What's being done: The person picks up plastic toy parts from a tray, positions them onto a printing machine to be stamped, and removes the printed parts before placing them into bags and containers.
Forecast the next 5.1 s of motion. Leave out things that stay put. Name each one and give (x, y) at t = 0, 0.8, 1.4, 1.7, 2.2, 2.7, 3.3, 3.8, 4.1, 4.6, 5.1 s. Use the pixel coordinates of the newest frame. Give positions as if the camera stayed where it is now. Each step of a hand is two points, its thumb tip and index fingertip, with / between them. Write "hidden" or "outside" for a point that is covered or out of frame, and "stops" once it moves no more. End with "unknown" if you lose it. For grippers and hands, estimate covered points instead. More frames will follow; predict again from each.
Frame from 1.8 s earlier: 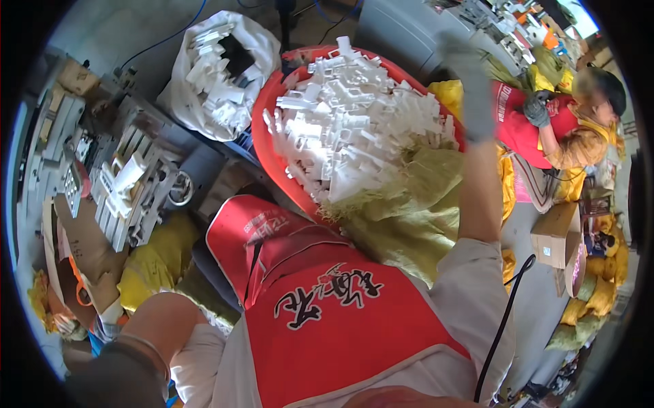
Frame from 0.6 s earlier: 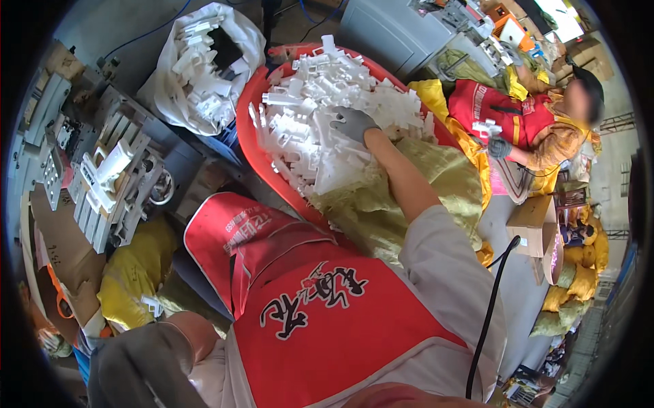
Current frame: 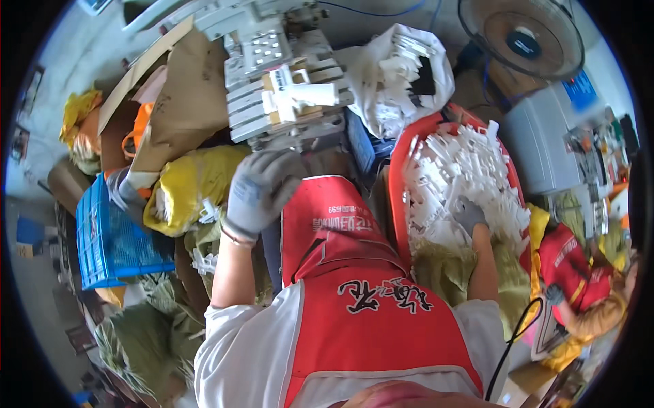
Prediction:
white plastic toy gun part: (298, 97) (296, 92) (190, 182) (195, 236) hidden hidden hidden hidden hidden hidden hidden
white plastic toy gun part: hidden (408, 83) (288, 90) (293, 90) stops
left hand: (295, 180)/(293, 153) (271, 105)/(268, 87) (191, 207)/(186, 201) (193, 255)/(186, 252) (284, 200)/(282, 194) (319, 217)/(321, 209) (313, 216)/(315, 214) stops
right hand: (455, 214)/(461, 197) (431, 114)/(432, 93) (320, 98)/(302, 82) (347, 123)/(343, 93) (471, 248)/(475, 244) (466, 248)/(468, 245) (433, 227)/(443, 209) (434, 220)/(443, 207) (438, 226)/(445, 215) (478, 193)/(480, 187) (477, 174)/(482, 166)

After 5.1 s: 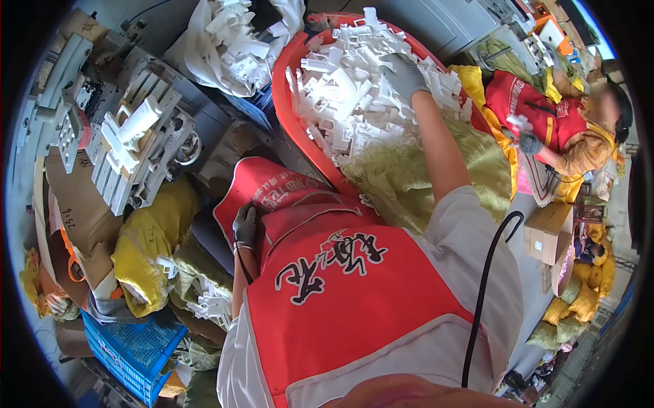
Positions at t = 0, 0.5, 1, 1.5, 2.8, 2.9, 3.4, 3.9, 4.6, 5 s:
white plastic toy gun part: (131, 131) (131, 131) (131, 131) (131, 131) (119, 127) (99, 146) (131, 249) hidden hidden hidden
white plastic toy gun part: hidden hidden hidden hidden (213, 59) (173, 73) (134, 127) stops
left hand: (251, 208)/(251, 203) (242, 218)/(238, 211) (180, 262)/(174, 257) (164, 252)/(157, 245) (118, 165)/(105, 158) (105, 180)/(93, 179) (147, 273)/(139, 273) (177, 302)/(172, 301) (170, 264)/(166, 258) (128, 232)/(120, 223)
right hand: (380, 69)/(382, 58) (352, 92)/(342, 81) (391, 101)/(379, 93) (368, 122)/(363, 106) (263, 64)/(254, 52) (220, 62)/(211, 52) (184, 95)/(168, 83) (348, 95)/(344, 85) (377, 103)/(363, 87) (375, 101)/(368, 88)

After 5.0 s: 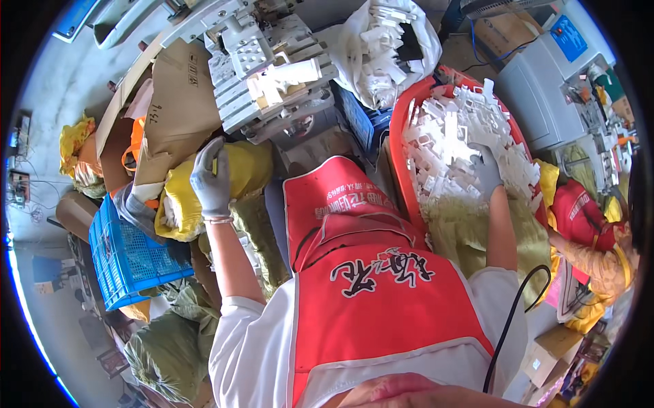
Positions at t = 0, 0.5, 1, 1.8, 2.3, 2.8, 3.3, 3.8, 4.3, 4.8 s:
white plastic toy gun part: (283, 79) (285, 74) (206, 168) hidden hidden hidden hidden hidden hidden hidden
white plastic toy gun part: (455, 143) (441, 124) (276, 77) (289, 74) (289, 74) (289, 74) (273, 66) (215, 159) hidden hidden
white plastic toy gun part: hidden hidden hidden hidden hidden hidden (391, 60) (289, 72) (269, 76) (269, 76)
left hand: (224, 151)/(222, 140) (259, 95)/(254, 78) (202, 193)/(195, 187) (223, 232)/(220, 228) (246, 203)/(244, 197) (239, 142)/(234, 132) (253, 92)/(243, 77) (214, 187)/(208, 180) (203, 248)/(198, 246) (229, 215)/(227, 208)
right hand: (469, 164)/(468, 151) (458, 143)/(457, 129) (315, 74)/(302, 63) (499, 162)/(504, 157) (469, 174)/(471, 153) (456, 156)/(458, 139) (406, 85)/(401, 68) (318, 79)/(293, 67) (483, 144)/(483, 137) (472, 159)/(473, 146)

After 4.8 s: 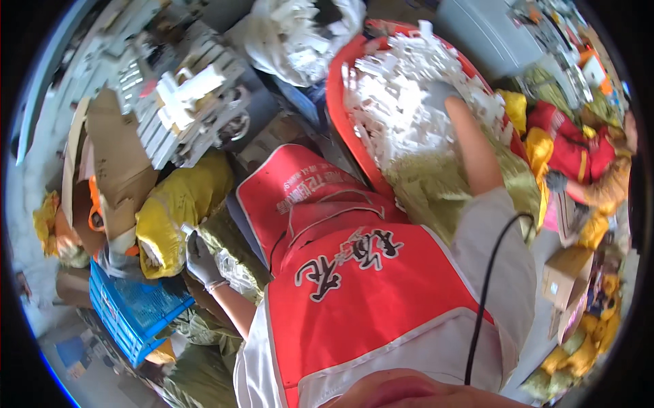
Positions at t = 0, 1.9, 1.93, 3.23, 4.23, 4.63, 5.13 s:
white plastic toy gun part: hidden (188, 92) (188, 92) (188, 92) (164, 232) (184, 254) hidden
white plastic toy gun part: hidden hidden hidden (338, 198) (186, 94) stops
left hand: (198, 239)/(195, 233) (193, 277)/(189, 277) (194, 275)/(189, 276) (175, 127)/(163, 111) (175, 251)/(170, 248) (190, 270)/(186, 271) (198, 235)/(197, 231)
right hand: (424, 104)/(422, 90) (382, 79)/(381, 65) (386, 88)/(387, 72) (358, 192)/(346, 187) (222, 81)/(191, 80) (283, 123)/(273, 108) (397, 100)/(384, 89)

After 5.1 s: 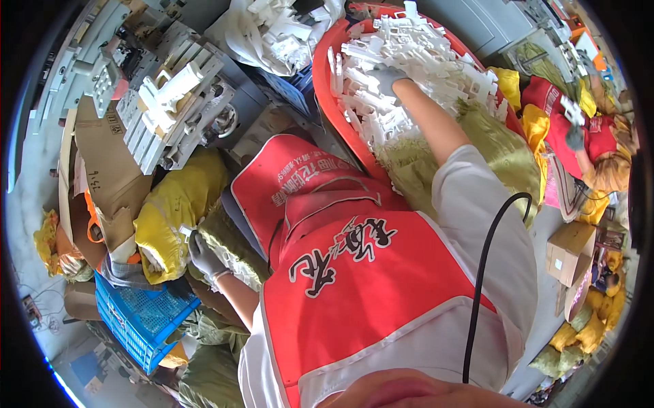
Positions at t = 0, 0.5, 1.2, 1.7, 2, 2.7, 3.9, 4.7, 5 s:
white plastic toy gun part: (168, 96) (168, 96) (168, 96) (122, 139) (150, 209) hidden hidden hidden hidden
white plastic toy gun part: hidden (352, 76) (287, 63) (192, 61) (189, 79) (173, 85) (192, 77) (166, 181) (169, 234)
white plastic toy gun part: hidden hidden hidden hidden hidden hidden (318, 65) (169, 91) (170, 92)
left hand: (195, 236)/(194, 232) (211, 194)/(204, 185) (187, 129)/(172, 119) (129, 171)/(120, 167) (160, 233)/(154, 230) (209, 206)/(205, 199) (152, 125)/(136, 112) (163, 219)/(157, 214) (176, 255)/(173, 252)
right hand: (386, 82)/(372, 71) (376, 65)/(363, 53) (302, 98)/(297, 66) (204, 63)/(180, 52) (197, 85)/(170, 67) (365, 92)/(362, 84) (335, 66)/(315, 66) (197, 78)/(161, 87) (259, 148)/(241, 134)

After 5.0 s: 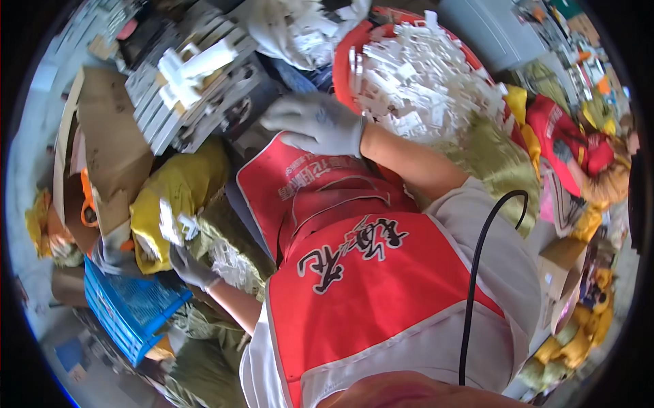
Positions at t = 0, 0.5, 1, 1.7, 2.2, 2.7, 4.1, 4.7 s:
white plastic toy gun part: (192, 71) (192, 71) (192, 71) (192, 71) (137, 148) (186, 235) hidden hidden
white plastic toy gun part: hidden hidden (341, 104) (315, 57) (188, 74) (195, 71) (195, 71) (132, 117)
white plastic toy gun part: hidden hidden hidden hidden hidden hidden (337, 117) (207, 58)
left hand: (178, 247)/(174, 243) (200, 225)/(196, 221) (317, 138)/(299, 114) (175, 107)/(158, 92) (143, 182)/(134, 176) (172, 261)/(168, 260) (203, 131)/(190, 119) (136, 153)/(126, 147)
right hand: (286, 141)/(269, 125) (374, 61)/(371, 42) (341, 78)/(343, 64) (342, 83)/(334, 56) (226, 53)/(195, 50) (384, 71)/(378, 57) (363, 130)/(352, 106) (249, 54)/(227, 35)

